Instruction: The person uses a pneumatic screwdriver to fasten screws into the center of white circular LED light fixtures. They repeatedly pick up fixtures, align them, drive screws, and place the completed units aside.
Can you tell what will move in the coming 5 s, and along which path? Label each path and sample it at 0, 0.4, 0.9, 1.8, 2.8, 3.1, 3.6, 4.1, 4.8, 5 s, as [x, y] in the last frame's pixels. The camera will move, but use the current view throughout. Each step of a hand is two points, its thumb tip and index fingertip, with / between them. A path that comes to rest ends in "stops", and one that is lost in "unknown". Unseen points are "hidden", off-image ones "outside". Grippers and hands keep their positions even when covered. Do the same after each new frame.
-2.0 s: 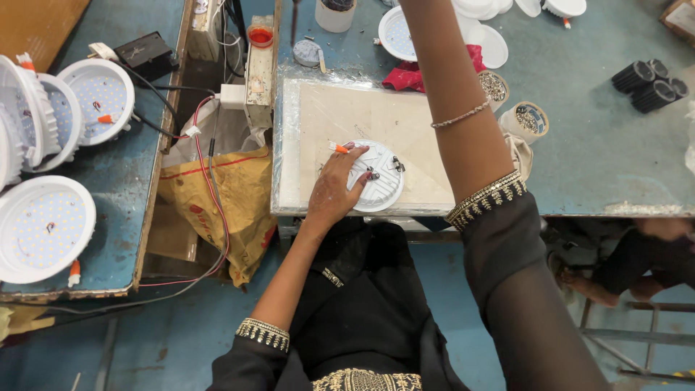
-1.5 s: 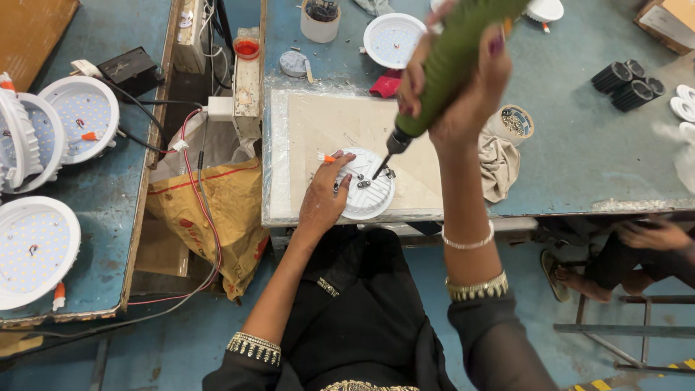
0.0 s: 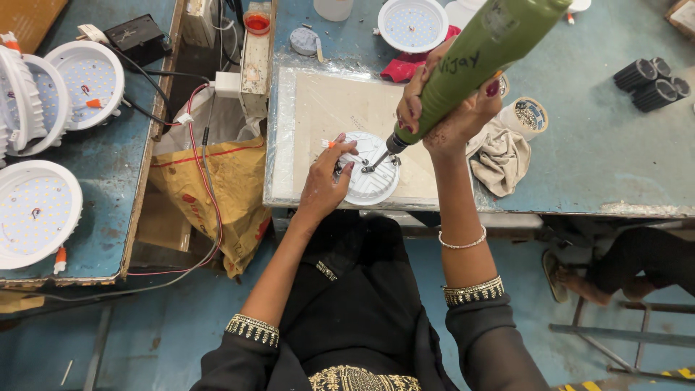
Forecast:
green electric screwdriver: [467, 63] [466, 62] [453, 59] [448, 66] [420, 75] [417, 76] [427, 68] [431, 69] [446, 83] [457, 77]
small black cable clip: [367, 169] [367, 169] [367, 169] [367, 169] [363, 168] [360, 166] [359, 167] [356, 158] stops
left hand: [349, 165]/[354, 149] [351, 172]/[360, 165] [350, 171]/[359, 163] [349, 169]/[358, 163] [348, 169]/[356, 161] [361, 174]/[355, 163] [361, 173]/[356, 166] [355, 166]/[351, 158] stops
right hand: [504, 80]/[435, 78] [506, 74]/[433, 73] [499, 76]/[428, 79] [508, 74]/[438, 72] [495, 78]/[426, 77] [490, 73]/[421, 68] [524, 57]/[437, 47] [499, 67]/[438, 58] [499, 78]/[436, 72] [511, 72]/[445, 64]

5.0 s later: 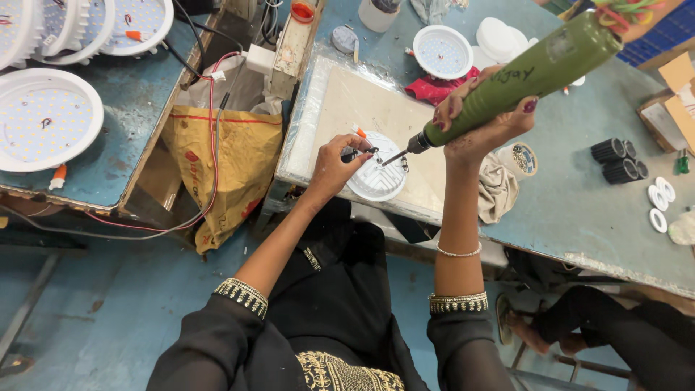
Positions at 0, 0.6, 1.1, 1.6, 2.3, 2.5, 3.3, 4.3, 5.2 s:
green electric screwdriver: [515, 81] [504, 83] [499, 86] [492, 59] [407, 6] stops
white round LED fixture with orange connector: [374, 166] [371, 166] [371, 167] [373, 170] [376, 166] [376, 166] [379, 163] [392, 165] [371, 172]
small black cable clip: [372, 150] [372, 154] [372, 156] [371, 151] [378, 185] [378, 191] [369, 157] [392, 167] hidden
crumpled whitish plastic wad: hidden hidden hidden hidden hidden hidden [667, 260] [600, 204] [166, 55]
left hand: [369, 156]/[365, 147] [368, 159]/[366, 149] [366, 159]/[365, 151] [364, 158]/[364, 149] [373, 188]/[373, 181] [372, 192]/[372, 184] [363, 160]/[361, 154] [382, 168]/[384, 163] [384, 178]/[384, 166]
right hand: [539, 102]/[483, 84] [526, 104]/[473, 85] [520, 103]/[461, 91] [543, 45]/[476, 45] [386, 191]/[386, 182] [385, 194]/[383, 192] [386, 155]/[387, 150] [572, 194]/[612, 191] [297, 117]/[286, 86]

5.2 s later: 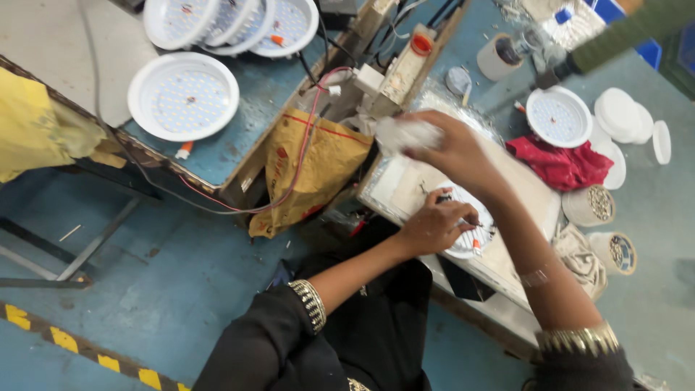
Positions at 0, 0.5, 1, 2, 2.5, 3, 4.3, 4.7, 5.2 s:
left hand: [470, 230]/[473, 217] [460, 237]/[467, 222] [475, 228]/[481, 221] [455, 219]/[461, 213] [453, 221]/[464, 217] [440, 257]/[466, 230] [441, 244]/[457, 232] [455, 217]/[460, 211] [456, 217]/[458, 212]
right hand: [409, 156]/[405, 125] [346, 120]/[345, 106] [444, 164]/[429, 142] [467, 253]/[464, 234] [468, 225]/[466, 221] [480, 229]/[482, 222] [468, 230]/[469, 223] [478, 224]/[473, 217] [471, 226]/[472, 219]

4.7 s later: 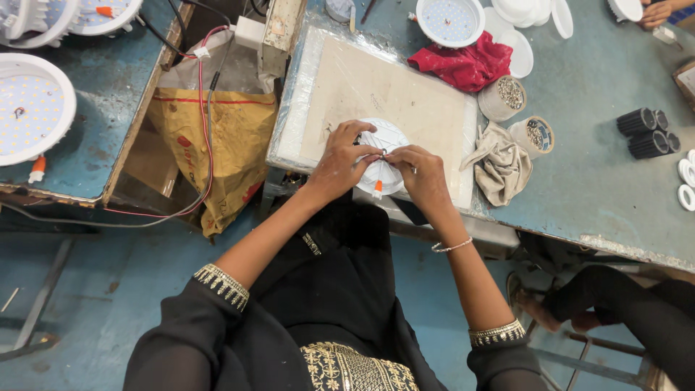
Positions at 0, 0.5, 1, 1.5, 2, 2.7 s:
green electric screwdriver: [370, 7] [370, 7] [370, 7] [370, 7] outside [552, 75]
white round LED fixture with orange connector: [376, 155] [377, 158] [378, 160] [378, 165] [381, 171] [379, 161]
small black cable clip: [383, 153] [385, 155] [386, 159] [385, 164] [388, 170] [387, 161]
left hand: [374, 162]/[378, 154] [378, 162]/[378, 156] [378, 167]/[375, 161] [381, 169]/[382, 162] [385, 175]/[382, 169] [383, 168]/[382, 164]
right hand: [399, 163]/[391, 157] [392, 167]/[391, 159] [389, 169]/[393, 167] [392, 164]/[392, 158] outside [564, 103]/[505, 85]

